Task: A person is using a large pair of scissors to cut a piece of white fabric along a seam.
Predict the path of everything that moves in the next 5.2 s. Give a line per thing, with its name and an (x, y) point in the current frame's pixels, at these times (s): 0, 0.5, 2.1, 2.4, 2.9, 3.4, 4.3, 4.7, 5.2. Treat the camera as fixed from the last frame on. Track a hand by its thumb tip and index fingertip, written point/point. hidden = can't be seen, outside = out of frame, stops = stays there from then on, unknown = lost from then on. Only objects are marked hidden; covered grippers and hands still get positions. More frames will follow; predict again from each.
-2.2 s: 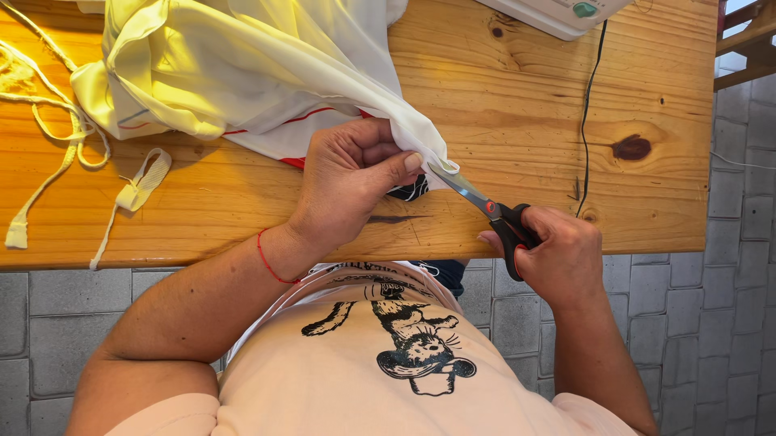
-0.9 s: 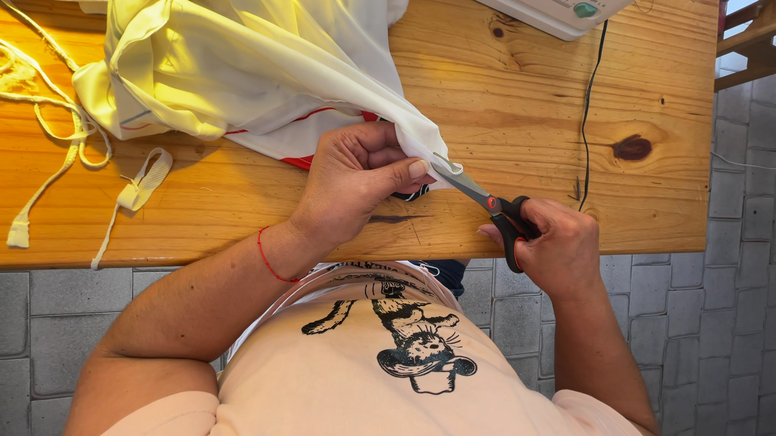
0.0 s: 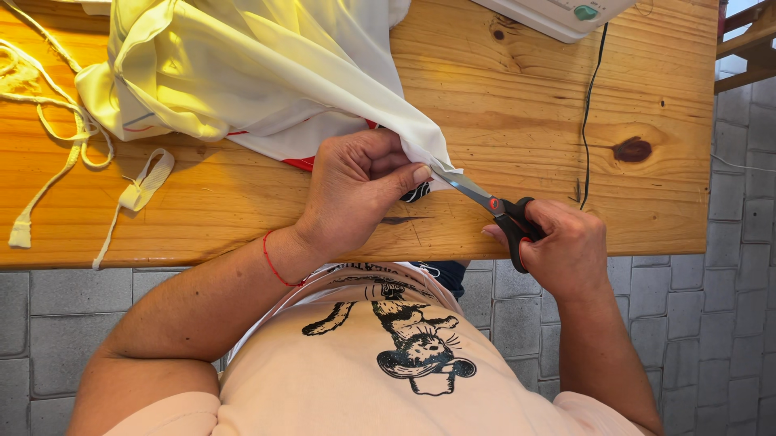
black-handled scissors: (495, 205) (492, 208) (482, 158) (467, 163) (447, 193) (490, 223) (477, 223) (478, 221) (475, 214)
white garment with red and black stripes: (276, 75) (276, 76) (333, 83) (339, 93) (311, 79) (314, 75) (317, 68) stops
left hand: (432, 168)/(434, 145) (431, 167)/(433, 146) outside (315, 14)/(313, 31) (405, 152)/(403, 158) (410, 145)/(402, 138) (417, 152)/(415, 142) (422, 153)/(419, 142) (424, 157)/(420, 147)
right hand: (489, 223)/(522, 231) (484, 237)/(519, 244) (434, 197)/(449, 185) (420, 207)/(437, 194) (416, 219)/(432, 207) (481, 272)/(514, 262) (468, 261)/(506, 268) (468, 260)/(506, 268) (465, 252)/(504, 259)

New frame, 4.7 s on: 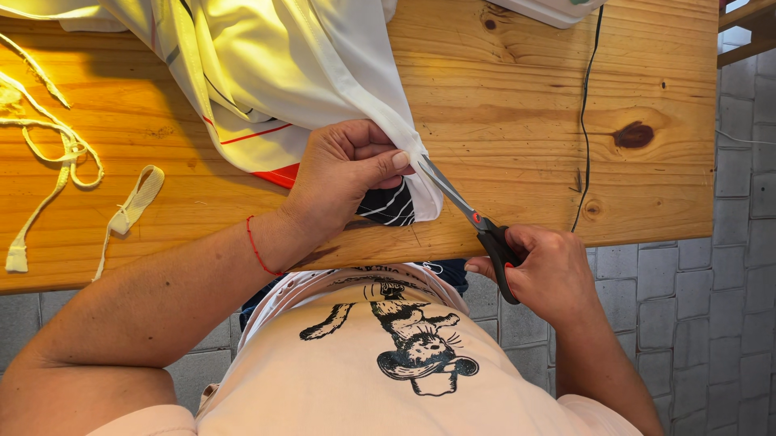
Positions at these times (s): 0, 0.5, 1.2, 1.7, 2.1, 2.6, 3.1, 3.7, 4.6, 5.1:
black-handled scissors: (477, 219) (473, 212) (473, 202) (475, 205) (472, 199) (476, 200) (483, 201) (482, 203) (475, 208) (480, 212)
white garment with red and black stripes: (301, 75) (301, 74) (300, 77) (299, 79) (298, 79) (298, 79) (301, 58) (299, 55) (290, 83) (295, 84)
left hand: (415, 155)/(411, 143) (417, 159)/(413, 148) (419, 164)/(415, 157) (418, 166)/(414, 163) (422, 172)/(418, 166) (409, 157)/(408, 156) (375, 122)/(370, 120) (336, 133)/(374, 101) (353, 136)/(317, 122) (410, 158)/(407, 174)
right hand: (469, 260)/(508, 266) (465, 251)/(505, 257) (469, 236)/(507, 245) (470, 238)/(509, 243) (469, 230)/(505, 232) (476, 228)/(512, 236) (477, 232)/(530, 242) (476, 233)/(531, 243) (473, 235)/(509, 241) (480, 233)/(519, 244)

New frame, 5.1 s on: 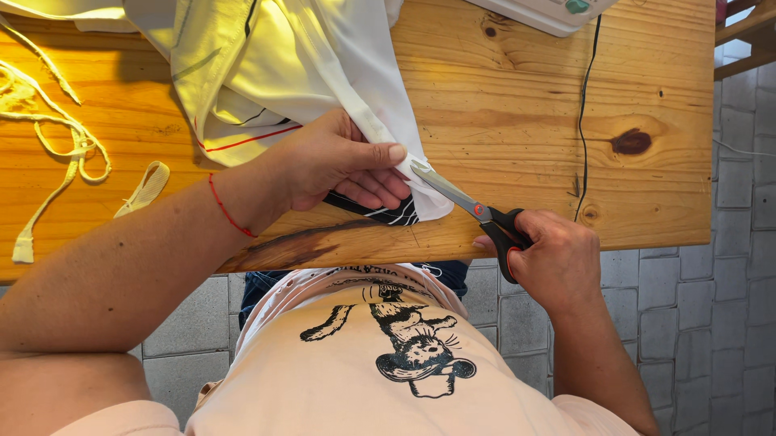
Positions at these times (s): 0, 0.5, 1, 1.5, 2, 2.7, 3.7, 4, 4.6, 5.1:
black-handled scissors: (479, 212) (480, 212) (475, 207) (475, 208) (468, 201) (472, 202) (468, 197) (467, 196) (464, 193) (471, 195)
left hand: (410, 156)/(407, 172) (410, 176)/(411, 157) (408, 180)/(412, 156) (409, 180)/(414, 155) (411, 186)/(416, 159) (399, 167)/(402, 160) (407, 177)/(408, 167) (409, 176)/(411, 167) (409, 175)/(412, 167) (392, 144)/(393, 148)
right hand: (478, 233)/(517, 244) (477, 246)/(516, 247) (471, 242)/(507, 240) (473, 238)/(508, 241) (465, 232)/(502, 232) (470, 231)/(507, 235) (465, 227)/(500, 228) (464, 225)/(500, 226) (459, 222)/(496, 223) (467, 223)/(503, 227)

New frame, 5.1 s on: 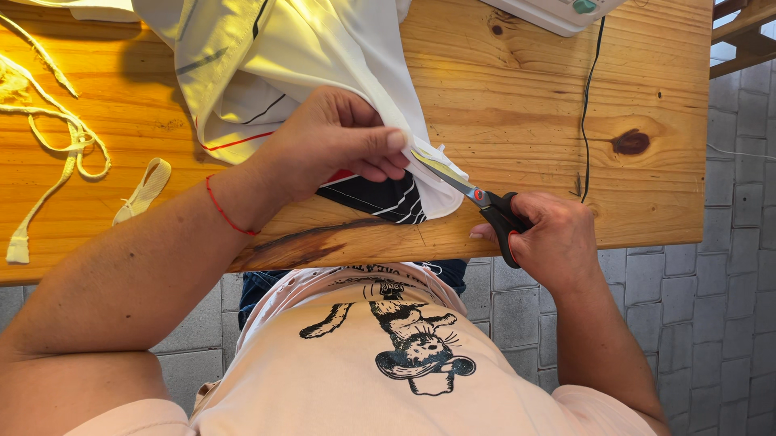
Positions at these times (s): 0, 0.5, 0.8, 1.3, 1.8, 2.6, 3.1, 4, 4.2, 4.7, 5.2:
white garment with red and black stripes: (303, 73) (351, 72) (328, 62) (316, 62) (311, 58) (313, 73) (309, 79) (307, 81) stops
left hand: (408, 146)/(406, 149) (371, 97)/(344, 108) (364, 88)/(354, 143) (377, 120)/(368, 139) (379, 113)/(370, 130) (415, 166)/(419, 168) (410, 170)/(419, 158) (408, 177)/(416, 159) (408, 176)/(417, 158) (408, 177)/(412, 165) (410, 181)/(415, 165)
right hand: (475, 224)/(511, 228) (476, 230)/(529, 237) (474, 232)/(521, 235) (470, 236)/(518, 239) (471, 236)/(522, 241) (486, 229)/(522, 235) (478, 234)/(512, 232) (473, 228)/(506, 223) (473, 225)/(506, 225) (476, 228)/(510, 230) (470, 226)/(504, 225)

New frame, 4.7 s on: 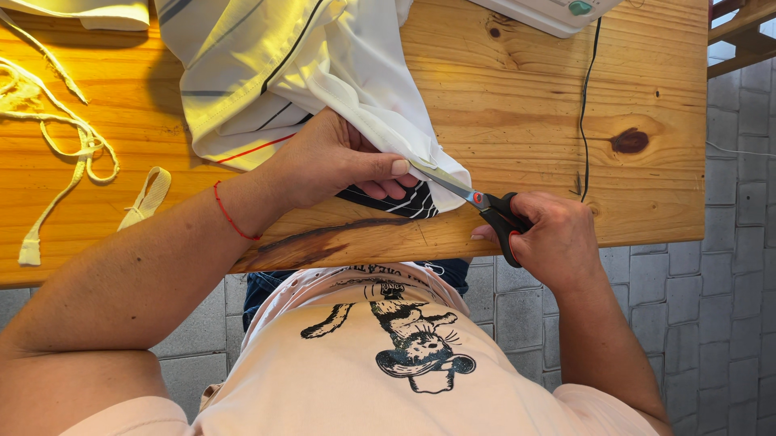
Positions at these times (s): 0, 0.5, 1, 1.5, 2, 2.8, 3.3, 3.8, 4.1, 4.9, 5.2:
black-handled scissors: (478, 199) (470, 197) (470, 195) (465, 191) (474, 195) (467, 188) (466, 186) (472, 189) (473, 194) (483, 193) (478, 189)
white garment with red and black stripes: (306, 85) (304, 86) (302, 86) (301, 85) (301, 83) (302, 82) (302, 83) (300, 70) (306, 80) stops
left hand: (407, 175)/(412, 164) (410, 180)/(415, 164) (413, 181)/(418, 157) (414, 182)/(419, 158) (398, 165)/(404, 160) (402, 172)/(410, 170) (404, 172)/(412, 167) (389, 130)/(388, 137) (389, 116)/(385, 148) (402, 151)/(413, 148) (400, 150)/(411, 144)
right hand: (476, 226)/(509, 227) (469, 224)/(503, 222) (467, 222)/(501, 220) (465, 219)/(498, 218) (472, 220)/(505, 222) (465, 218)/(496, 211) (464, 215)/(495, 211) (468, 215)/(502, 217) (468, 217)/(504, 219) (473, 216)/(527, 224) (466, 217)/(522, 221)

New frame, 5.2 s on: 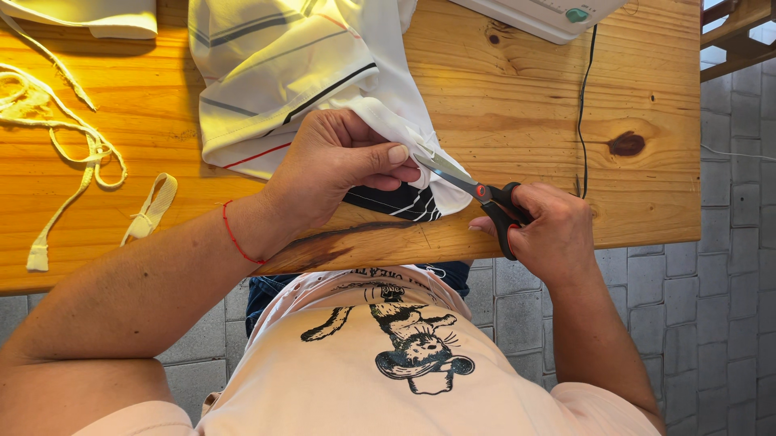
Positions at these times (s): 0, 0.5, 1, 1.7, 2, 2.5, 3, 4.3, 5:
white garment with red and black stripes: (319, 85) (317, 85) (317, 85) (315, 84) (316, 85) (315, 84) (315, 84) (314, 86) (318, 68)
left hand: (406, 154)/(416, 148) (407, 158)/(416, 155) (410, 164)/(416, 162) (399, 137)/(401, 154) (402, 145)/(404, 157) (401, 146)/(403, 158) (405, 155)/(411, 157) (408, 159)/(415, 157) (343, 73)/(357, 124)

